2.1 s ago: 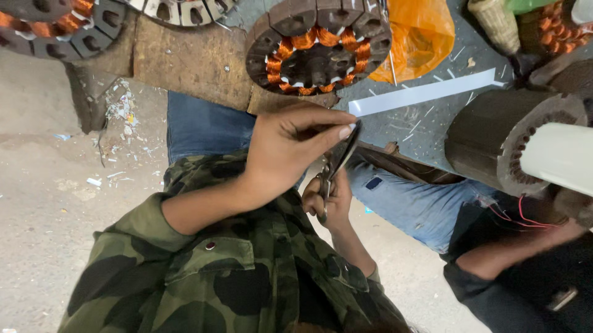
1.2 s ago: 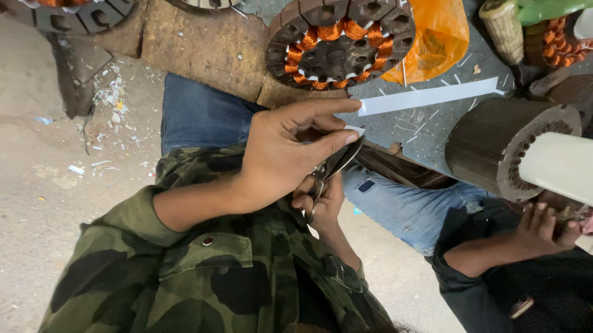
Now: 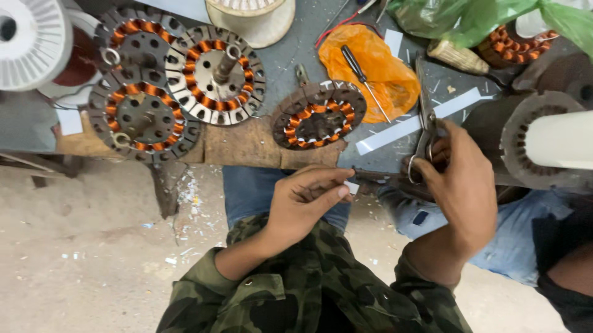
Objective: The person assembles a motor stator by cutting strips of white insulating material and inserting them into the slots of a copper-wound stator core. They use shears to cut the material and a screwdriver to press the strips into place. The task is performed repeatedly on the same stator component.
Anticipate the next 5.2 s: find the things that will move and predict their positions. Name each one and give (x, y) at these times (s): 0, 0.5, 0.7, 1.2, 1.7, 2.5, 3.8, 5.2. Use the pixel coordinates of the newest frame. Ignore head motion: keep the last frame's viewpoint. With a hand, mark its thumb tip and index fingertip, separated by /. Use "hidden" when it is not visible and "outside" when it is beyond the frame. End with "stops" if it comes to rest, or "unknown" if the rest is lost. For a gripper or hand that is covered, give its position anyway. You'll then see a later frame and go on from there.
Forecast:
dark copper-wound stator with shaft: (319, 117) (319, 117) (316, 112) (317, 162) (316, 168) (326, 171) (332, 167) (330, 182)
small white insulation piece: (351, 188) (380, 180) (385, 165) (342, 179) (343, 182) (352, 179) hidden hidden
left hand: (343, 190)/(348, 174) (323, 143)/(285, 102) (321, 117)/(312, 80) (317, 183)/(320, 147) (321, 186)/(321, 152) (330, 181)/(332, 151) (333, 183)/(335, 147) (332, 194)/(327, 149)
right hand: (413, 157)/(441, 122) (387, 176)/(390, 172) (386, 169)/(398, 159) (345, 187)/(345, 185) (342, 195)/(347, 184) (344, 189)/(347, 178) (345, 185)/(347, 170) (348, 165)/(364, 153)

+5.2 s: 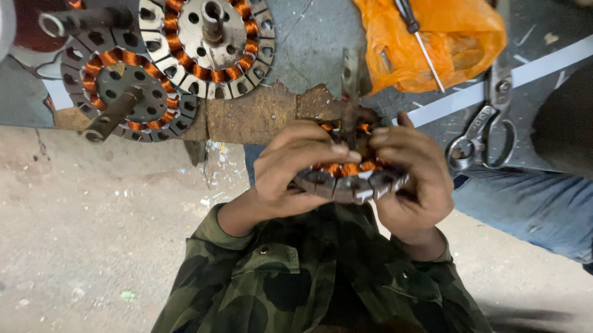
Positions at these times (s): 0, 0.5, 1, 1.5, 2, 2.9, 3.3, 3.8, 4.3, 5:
dark copper-wound stator with shaft: (350, 165) (360, 144) (359, 157) (350, 163) (335, 148) (343, 145) (345, 145) (343, 144) (338, 136) (332, 102)
black-handled screwdriver: (415, 31) (415, 31) (415, 31) (415, 31) (405, 28) (507, 186) (467, 169) (423, 226) (487, 167) (549, 67)
left hand: (347, 195)/(342, 148) (359, 171)/(357, 123) (356, 181)/(353, 140) (351, 189)/(328, 146) (334, 153)/(324, 113) (359, 169)/(356, 120) (360, 170)/(363, 117) (355, 160)/(356, 123) (346, 149)/(348, 113) (342, 106)/(334, 68)
right hand: (370, 161)/(391, 150) (375, 146)/(385, 156) (385, 156)/(414, 141) (378, 167)/(395, 155) (418, 58)/(429, 51) (479, 172)/(545, 159) (433, 141)/(485, 139) (385, 170)/(414, 192) (466, 147)/(508, 149) (470, 69)/(513, 39)

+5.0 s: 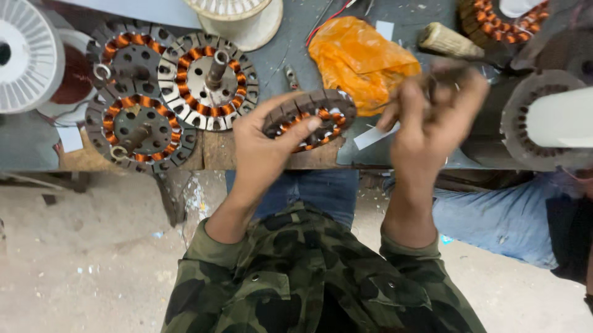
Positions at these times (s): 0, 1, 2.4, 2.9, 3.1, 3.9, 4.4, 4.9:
large steel shears: hidden (442, 127) (376, 201) (379, 201) (376, 200) (369, 205) (435, 155) (423, 101)
black-handled screwdriver: (443, 81) (363, 78) stops
small white insulation piece: hidden hidden (368, 163) (374, 171) (366, 168) (363, 166) (354, 168) (345, 178)
left hand: (316, 125)/(308, 99) (347, 175)/(360, 157) (369, 169)/(365, 151) (367, 173)/(369, 157) (363, 175)/(365, 157) (361, 172)/(356, 145) (352, 176)/(352, 158) (336, 183)/(339, 163)
right hand: (399, 90)/(420, 70) (432, 171)/(455, 127) (356, 238)/(368, 192) (365, 240)/(372, 187) (360, 241)/(368, 187) (341, 234)/(358, 195) (394, 186)/(445, 144) (396, 161)/(405, 135)

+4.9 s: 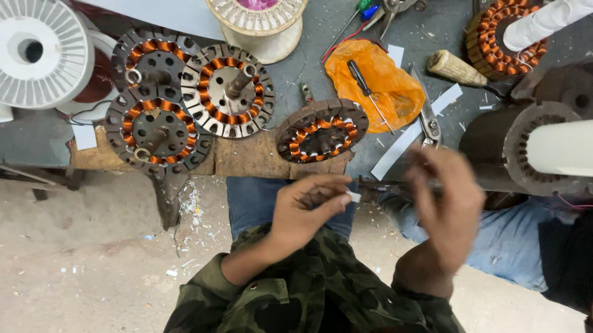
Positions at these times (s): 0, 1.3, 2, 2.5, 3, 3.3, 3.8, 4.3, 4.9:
dark copper-wound stator with shaft: (322, 131) (332, 171) (339, 167) (337, 172) (340, 174) (341, 173) (338, 172) (336, 193) (334, 191)
small white insulation piece: (353, 196) (340, 191) (348, 190) (352, 192) hidden hidden hidden hidden hidden
left hand: (344, 200)/(347, 181) (323, 198)/(327, 161) (332, 192)/(340, 164) (330, 197)/(338, 170) (334, 199)/(341, 169) (336, 200)/(341, 169) (331, 201)/(339, 166) (336, 217)/(338, 183) (335, 215)/(331, 178)
right hand: (403, 182)/(413, 158) (346, 205)/(346, 197) (347, 200)/(352, 191) (344, 208)/(349, 191) (352, 211)/(348, 191) (357, 211)/(352, 191) (352, 196)/(353, 183) (338, 196)/(355, 189) (342, 193)/(353, 183)

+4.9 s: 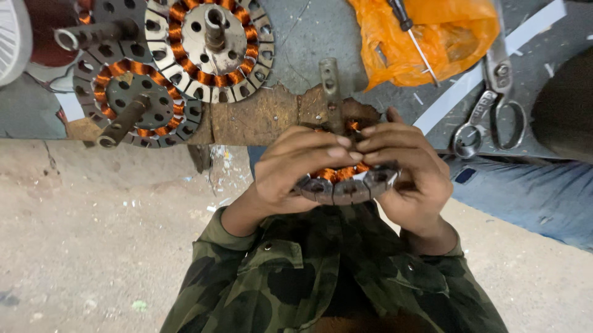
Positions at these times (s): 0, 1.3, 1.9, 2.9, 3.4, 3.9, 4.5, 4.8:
dark copper-wound stator with shaft: (345, 168) (339, 146) (350, 145) (341, 135) (341, 135) (324, 99) (342, 113) (342, 113)
large steel shears: (499, 76) (499, 76) (499, 76) (499, 76) (499, 76) (499, 76) (499, 86) (535, 117)
black-handled screwdriver: (409, 28) (415, 32) (503, 192) (491, 176) (390, 237) (432, 15) (428, 35) (428, 35)
long white insulation strip: (480, 74) (480, 74) (480, 74) (480, 74) (480, 74) (480, 74) (480, 74) (501, 108)
left hand: (348, 191)/(342, 151) (347, 169)/(342, 115) (356, 167)/(359, 121) (349, 150)/(345, 114) (349, 147)/(344, 113) (320, 89)/(307, 45) (384, 158)/(410, 149) (384, 162)/(408, 146)
right hand: (358, 164)/(373, 155) (423, 53)/(438, 48) (452, 161)/(509, 154) (453, 150)/(498, 152) (380, 180)/(392, 186) (425, 49)/outside (475, 138)/(510, 99) (497, 167)/(571, 123)

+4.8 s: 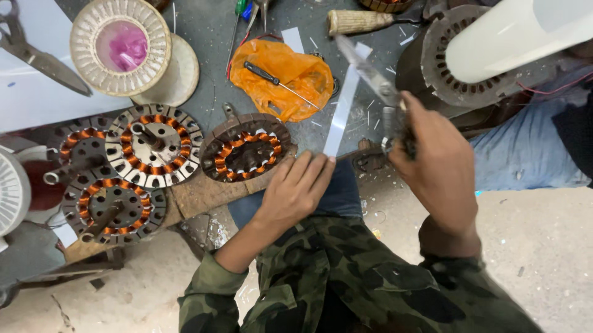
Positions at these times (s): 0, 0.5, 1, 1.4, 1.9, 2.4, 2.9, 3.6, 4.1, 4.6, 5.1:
dark copper-wound stator with shaft: (246, 148) (246, 148) (246, 148) (246, 148) (246, 148) (246, 148) (246, 148) (246, 148) (242, 158) (271, 179) (273, 182)
large steel shears: (389, 97) (400, 193) (372, 186) (377, 180) (382, 179) (381, 166) (370, 91) stops
long white insulation strip: (346, 100) (375, 111) (384, 107) (387, 102) (384, 103) (358, 103) stops
small white insulation piece: hidden hidden hidden hidden hidden (336, 150) (307, 181) (327, 171) (340, 160) (309, 191) (300, 191)
left hand: (322, 176)/(329, 155) (339, 157)/(334, 141) (337, 157)/(328, 141) (338, 155)/(335, 139) (341, 152)/(332, 134) (335, 155)/(331, 142) (302, 185)/(299, 172) (235, 155)/(172, 129) (239, 168)/(211, 136) (278, 200)/(260, 169) (284, 206)/(267, 174)
right hand: (396, 141)/(407, 91) (377, 219)/(393, 180) (371, 227)/(359, 172) (369, 217)/(362, 166) (379, 215)/(367, 165) (378, 205)/(370, 162) (361, 130)/(381, 77) (335, 170)/(333, 162) (350, 166)/(352, 154) (314, 197)/(312, 196) (312, 192)/(303, 188)

